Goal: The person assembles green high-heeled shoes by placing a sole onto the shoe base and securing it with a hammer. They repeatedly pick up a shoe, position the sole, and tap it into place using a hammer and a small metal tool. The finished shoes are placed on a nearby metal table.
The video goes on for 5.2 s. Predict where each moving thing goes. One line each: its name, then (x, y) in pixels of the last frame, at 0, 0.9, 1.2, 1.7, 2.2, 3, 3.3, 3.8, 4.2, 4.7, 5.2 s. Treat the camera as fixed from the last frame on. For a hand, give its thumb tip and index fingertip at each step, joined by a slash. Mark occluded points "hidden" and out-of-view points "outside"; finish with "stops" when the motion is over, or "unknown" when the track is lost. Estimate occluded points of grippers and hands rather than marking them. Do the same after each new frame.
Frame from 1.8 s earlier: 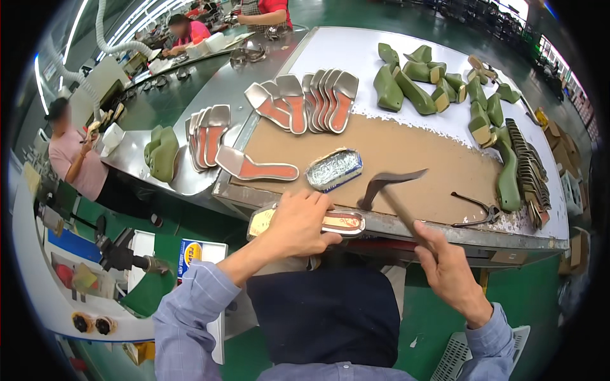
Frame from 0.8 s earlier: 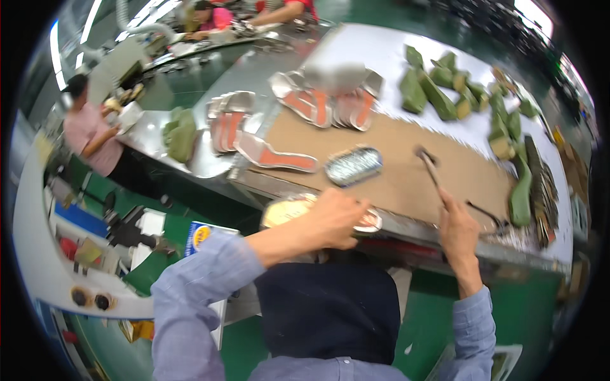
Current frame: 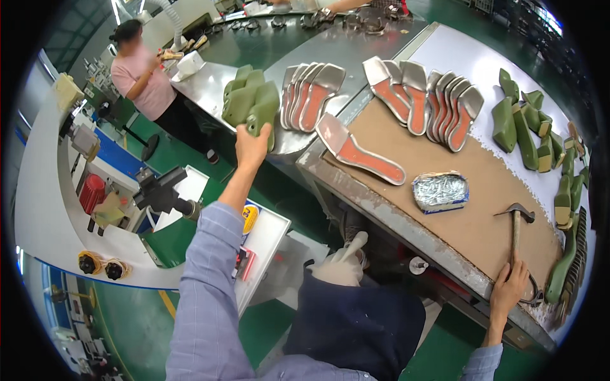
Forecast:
wooden-handled cobbler's hammer: (517, 233) (516, 232) (515, 229) (490, 214) stops
green shoe last: (262, 110) (258, 86) stops
green shoe last: (503, 124) (503, 124) (503, 124) (503, 124) (503, 124) (503, 124) (503, 124) (490, 122) (528, 129) (425, 224) (411, 244)
silver-edged orange insole: (416, 97) (416, 97) (415, 95) (475, 133) (496, 228) (462, 201) (466, 214) (446, 210) (431, 204) (427, 213) (423, 223)
green shoe last: (564, 262) (564, 262) (564, 262) (566, 258) (519, 200) stops
green shoe last with tan toe: (564, 198) (564, 198) (564, 198) (564, 198) (564, 198) (541, 160) (548, 186) stops
green shoe last: (525, 138) (525, 138) (525, 138) (525, 138) (525, 138) (525, 138) (516, 121) (520, 138) stops
left hand: (267, 124)/(249, 126) (373, 93)/(362, 83) (406, 108)/(401, 103) (439, 125)/(440, 139) (456, 227)/(457, 215) (434, 221)/(437, 218) (443, 229)/(448, 225) (428, 220)/(434, 214) (429, 196)/(427, 191) (408, 191)/(445, 192) (370, 165)/(390, 160)
right hand: (510, 268)/(519, 252) (505, 272)/(515, 258) (500, 269)/(521, 252) (544, 275)/(565, 271) (543, 207)/(549, 196) (539, 178)/(543, 164) (513, 129)/(517, 131) (487, 136)/(503, 135) (534, 136)/(530, 136) (434, 277)/(462, 240) (433, 272)/(460, 252)

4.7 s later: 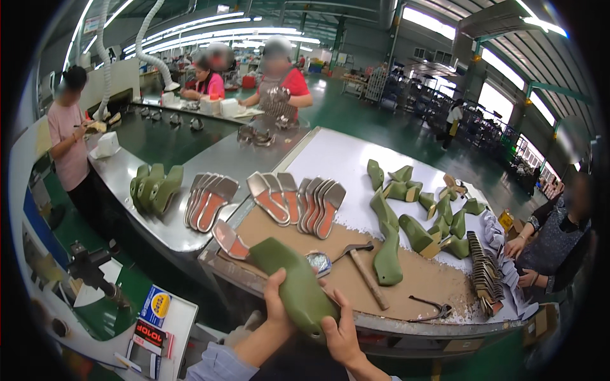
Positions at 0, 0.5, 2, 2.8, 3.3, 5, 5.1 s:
wooden-handled cobbler's hammer: (365, 273) (365, 273) (365, 273) (388, 298) (366, 317) (399, 326) (368, 329)
green shoe last: (297, 286) (293, 303) (280, 310) (284, 312) (282, 313) (283, 317) (284, 318)
silver-edged orange insole: (295, 279) (294, 283) (272, 299) (278, 301) (275, 300) (297, 310) (298, 311)
left hand: (280, 267)/(309, 265) (253, 255)/(266, 251) (315, 303)/(316, 298) (320, 318)/(318, 313) (322, 318)/(317, 312) (304, 327)/(304, 307) (304, 328)/(304, 307)
right hand: (317, 319)/(333, 293) (323, 322)/(335, 301) (310, 329)/(314, 313) (387, 331)/(396, 310) (374, 350)/(375, 335) (376, 358)/(387, 339) (368, 358)/(376, 340)

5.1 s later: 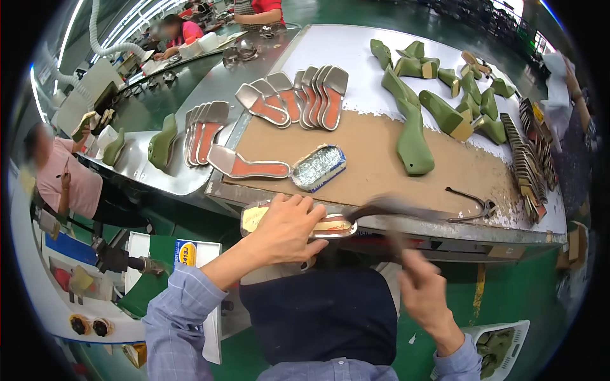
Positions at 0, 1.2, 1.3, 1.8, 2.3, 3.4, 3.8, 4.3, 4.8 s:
wooden-handled cobbler's hammer: (396, 236) (384, 174) (385, 174) (386, 176) (392, 182) stops
green shoe last: (295, 234) (173, 154) (173, 145) (164, 137) stops
green shoe last: (414, 140) (414, 140) (414, 140) (414, 140) (411, 137) (327, 225) (307, 223) (292, 238) (294, 234)
silver-edged orange insole: (245, 167) (245, 167) (245, 167) (245, 167) (257, 187) (366, 251) (303, 201) (290, 220) (292, 217)
left hand: (323, 242)/(318, 216) (172, 165)/(156, 176) (174, 157)/(154, 165) (201, 151)/(191, 149) (226, 148)/(231, 137) (306, 188)/(305, 162) (256, 186)/(250, 173) (240, 207)/(236, 191) (312, 166)/(315, 161)
right hand: (401, 275)/(408, 251) (421, 206)/(417, 191) (422, 207)/(419, 193) (416, 213)/(415, 197) (410, 170)/(428, 146) (347, 276)/(338, 235) (344, 229)/(338, 188) (340, 235)/(327, 199) (330, 235)/(323, 205)

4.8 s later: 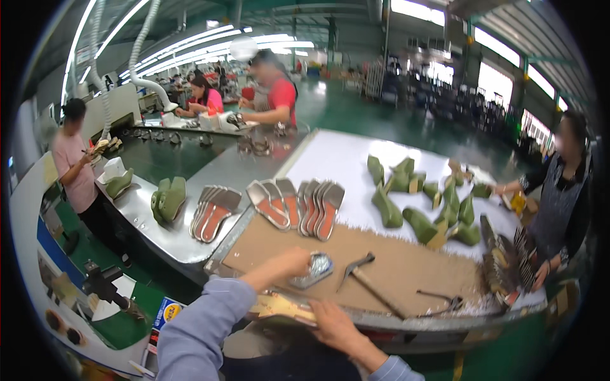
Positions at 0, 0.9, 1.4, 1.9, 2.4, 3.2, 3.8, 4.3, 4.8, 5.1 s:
wooden-handled cobbler's hammer: (375, 290) (375, 290) (379, 274) (387, 311) (401, 315) (379, 292) (446, 286) (362, 299) stops
black metal pincers: (443, 303) (443, 303) (443, 303) (443, 303) (443, 303) (443, 303) (443, 303) (443, 303) (475, 305) (374, 291)
green shoe last: (284, 321) (277, 315) (293, 315) (294, 315) (298, 318) (290, 320) (288, 320) (308, 318) (293, 318) (293, 318)
silver-edged orange insole: (283, 308) (268, 305) (281, 307) (282, 307) (297, 311) (296, 311) (295, 312) (311, 311) (293, 311) (293, 311)
left hand: (306, 270)/(309, 265) (313, 304)/(311, 299) (317, 316)/(315, 313) (318, 318)/(317, 314) (308, 328)/(310, 304) (311, 326)/(306, 303) (310, 327)/(305, 303) (305, 312)/(302, 299) (305, 276)/(303, 271) (304, 270)/(302, 267)
right hand: (314, 327)/(312, 302) (307, 329)/(309, 302) (389, 301)/(388, 286) (386, 349)/(389, 329) (399, 354)/(406, 332) (395, 327)/(401, 302) (422, 334)/(437, 308) (411, 310)/(413, 301) (476, 299)/(462, 298) (380, 276)/(383, 271)

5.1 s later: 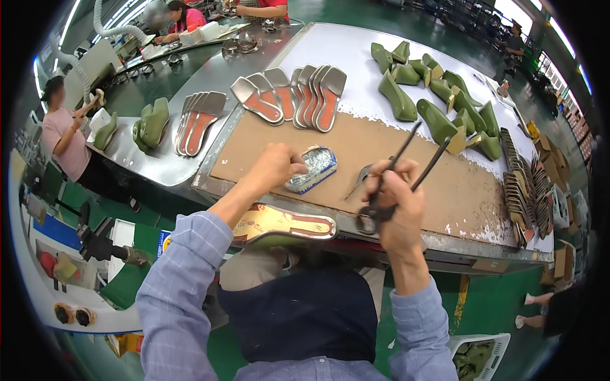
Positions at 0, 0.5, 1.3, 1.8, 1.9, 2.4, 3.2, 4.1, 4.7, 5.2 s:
wooden-handled cobbler's hammer: (364, 175) (364, 175) (364, 175) (364, 175) (364, 175) (364, 175) (403, 209) (428, 241) (437, 221) (528, 212)
black metal pincers: (391, 195) (325, 198) (324, 204) (349, 205) (351, 203) (429, 185) (454, 192) stops
silver-edged orange insole: (282, 224) (282, 224) (282, 224) (282, 224) (282, 224) (270, 226) (277, 228) (289, 224) stops
left hand: (302, 167)/(300, 164) (301, 196)/(306, 186) (296, 190)/(298, 186) (304, 195)/(305, 190) (308, 198)/(309, 194) (318, 227)/(320, 223) (320, 236)/(322, 232) (312, 241)/(309, 212) (303, 245)/(300, 215) (303, 245)/(298, 217)
right hand: (396, 174)/(401, 167) (324, 205)/(316, 174) (324, 211)/(316, 183) (347, 193)/(354, 189) (352, 189)/(359, 186) (424, 166)/(426, 167) (416, 256)/(419, 232) (410, 289)/(427, 260) (426, 277)/(441, 246) (478, 271)/(500, 235)

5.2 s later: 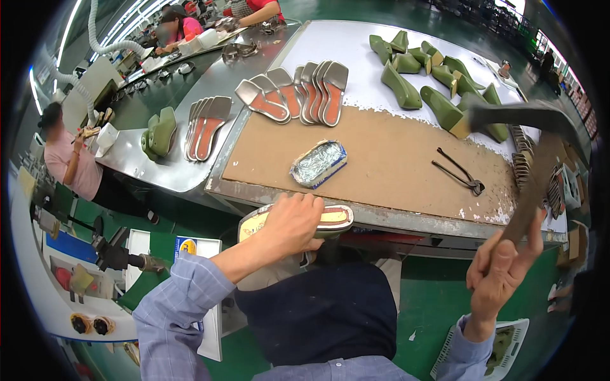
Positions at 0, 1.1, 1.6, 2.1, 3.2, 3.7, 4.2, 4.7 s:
wooden-handled cobbler's hammer: (534, 181) (418, 205) (406, 179) (412, 175) (413, 178) (413, 178) (414, 189) (414, 189)
green shoe last: (297, 235) (296, 234) (291, 237) (143, 141) (167, 153) (170, 147) stops
silver-edged orange insole: (299, 219) (298, 219) (290, 223) (166, 149) hidden hidden hidden hidden
stack of silver-edged orange insoles: (206, 127) (206, 127) (206, 127) (206, 127) (215, 129) (250, 123) (258, 119) (258, 119)
silver-edged orange insole: (334, 93) (334, 93) (334, 93) (334, 93) (334, 93) (334, 93) (339, 89) (361, 94)
left hand: (318, 240)/(311, 212) (319, 238)/(311, 212) (330, 239)/(325, 207) (146, 146)/(143, 154) (192, 130)/(176, 130) (231, 138)/(227, 135) (333, 111)/(325, 94) (340, 112)/(339, 101)
right hand: (492, 250)/(511, 212) (408, 260)/(421, 229) (427, 209)/(420, 188) (429, 207)/(427, 191) (428, 215)/(428, 198) (424, 214)/(425, 195) (445, 189)/(456, 171) (433, 135)/(439, 124)

